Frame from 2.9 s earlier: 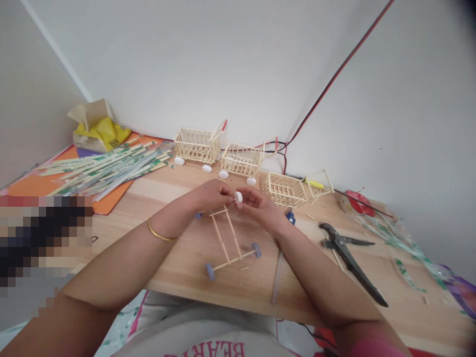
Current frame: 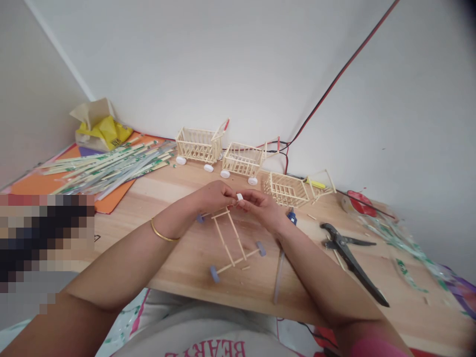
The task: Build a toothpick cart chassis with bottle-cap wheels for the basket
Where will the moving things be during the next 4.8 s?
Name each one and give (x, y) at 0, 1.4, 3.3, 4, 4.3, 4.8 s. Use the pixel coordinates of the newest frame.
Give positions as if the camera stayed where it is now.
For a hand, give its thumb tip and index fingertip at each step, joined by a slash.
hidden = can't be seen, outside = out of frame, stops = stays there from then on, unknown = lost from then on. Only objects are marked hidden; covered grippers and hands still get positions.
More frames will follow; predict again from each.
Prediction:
stick cart chassis with blue and white wheels: (229, 236) (254, 225) (259, 223) (258, 219) (255, 219) (255, 223)
left hand: (239, 202)/(230, 210) (251, 201)/(246, 205) unknown
right hand: (239, 203)/(236, 196) (251, 192)/(240, 192) (250, 203)/(243, 189) (250, 203)/(241, 195) (251, 201)/(240, 198) (252, 203)/(241, 201)

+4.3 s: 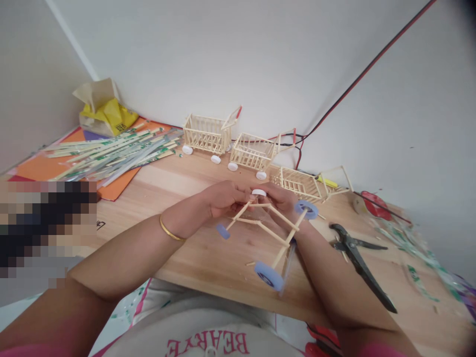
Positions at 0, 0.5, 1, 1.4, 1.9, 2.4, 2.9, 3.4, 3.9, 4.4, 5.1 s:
stick cart chassis with blue and white wheels: (265, 215) (265, 220) (262, 221) (258, 217) (258, 213) (263, 222) (245, 220) (237, 228) (237, 223) stops
left hand: (262, 202)/(257, 204) (262, 204)/(255, 206) (263, 206)/(258, 208) (263, 204)/(257, 206) (260, 198)/(253, 202) (260, 198)/(254, 202) (247, 191)/(242, 196) (245, 196)/(237, 204) (233, 188)/(227, 197) (228, 174)/(220, 184) (240, 201)/(240, 193)
right hand: (260, 196)/(249, 192) (261, 198)/(249, 195) (262, 197)/(251, 196) (260, 196)/(251, 195) (261, 202)/(251, 182) (258, 199)/(251, 184) (271, 186)/(263, 178) (258, 198)/(250, 192) (258, 199)/(252, 193) (265, 193)/(259, 189) (287, 218)/(282, 217)

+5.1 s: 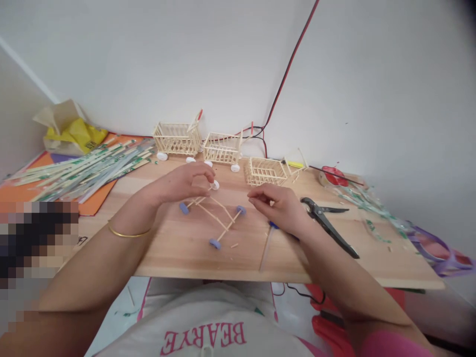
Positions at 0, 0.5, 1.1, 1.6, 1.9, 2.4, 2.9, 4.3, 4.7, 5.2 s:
left hand: (212, 192)/(212, 185) (198, 211)/(217, 187) (201, 212)/(219, 196) (202, 211)/(218, 200) (203, 209)/(218, 199) (202, 207)/(216, 197) (207, 207)/(216, 197) (212, 204)/(220, 198) stops
right hand: (253, 198)/(250, 199) (238, 226)/(236, 215) (226, 232)/(231, 223) (227, 226)/(231, 223) (227, 224)/(230, 220) (227, 221)/(229, 216) (226, 221)/(227, 216) (225, 220)/(224, 208) stops

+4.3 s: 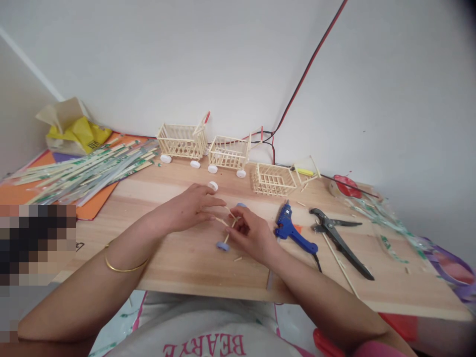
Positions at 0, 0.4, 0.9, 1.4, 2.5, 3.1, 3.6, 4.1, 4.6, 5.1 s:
left hand: (217, 213)/(225, 206) (218, 215)/(226, 207) (218, 214)/(226, 210) (218, 215)/(226, 210) (218, 214)/(226, 207) (218, 214)/(226, 206) (217, 214)/(226, 206) (217, 214)/(226, 207) (216, 216)/(227, 203) (216, 213)/(225, 194)

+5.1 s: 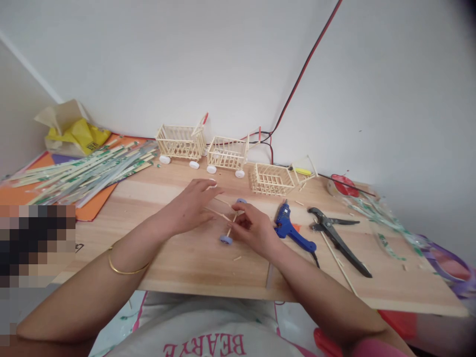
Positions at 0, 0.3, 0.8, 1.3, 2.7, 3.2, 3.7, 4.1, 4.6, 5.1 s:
wheelless stick basket with handle: (272, 179) (272, 179) (272, 179) (272, 179) (272, 179) (272, 179) (272, 179) (271, 180) (268, 182) (255, 186)
left hand: (215, 213)/(223, 194) (219, 211)/(227, 212) (220, 212)/(227, 212) (221, 212)/(223, 217) (197, 207)/(210, 187) (198, 179)/(190, 193) (205, 177)/(185, 188) (208, 180)/(197, 189) (207, 184)/(202, 190) unknown
right hand: (232, 224)/(232, 210) (231, 224)/(231, 209) (231, 222)/(231, 210) (230, 222)/(230, 210) (237, 217)/(237, 204) (245, 211)/(243, 210) (298, 186)/(302, 180) (294, 186)/(296, 177) (292, 190)/(293, 184) (287, 205)/(292, 200)

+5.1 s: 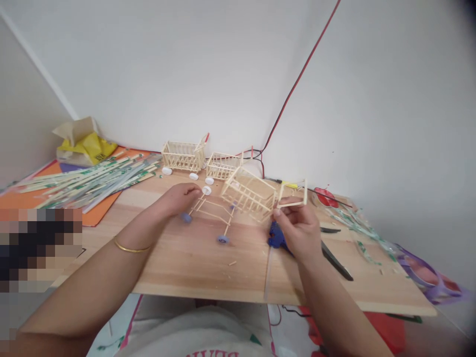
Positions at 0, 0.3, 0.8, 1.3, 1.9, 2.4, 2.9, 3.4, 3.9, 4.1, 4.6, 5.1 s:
wheelless stick basket with handle: (249, 195) (221, 202) (217, 203) (216, 202) (216, 203) (216, 203) (239, 192) (272, 194) stops
right hand: (276, 210)/(279, 206) (245, 219)/(246, 215) (238, 221)/(238, 218) (237, 222)/(236, 216) (238, 222)/(237, 216) (238, 221)/(238, 216) (264, 210)/(267, 205) (289, 201)/(290, 201) (289, 216)/(294, 223) (266, 221)/(268, 226) (230, 223)/(230, 211) (230, 224)/(228, 214)

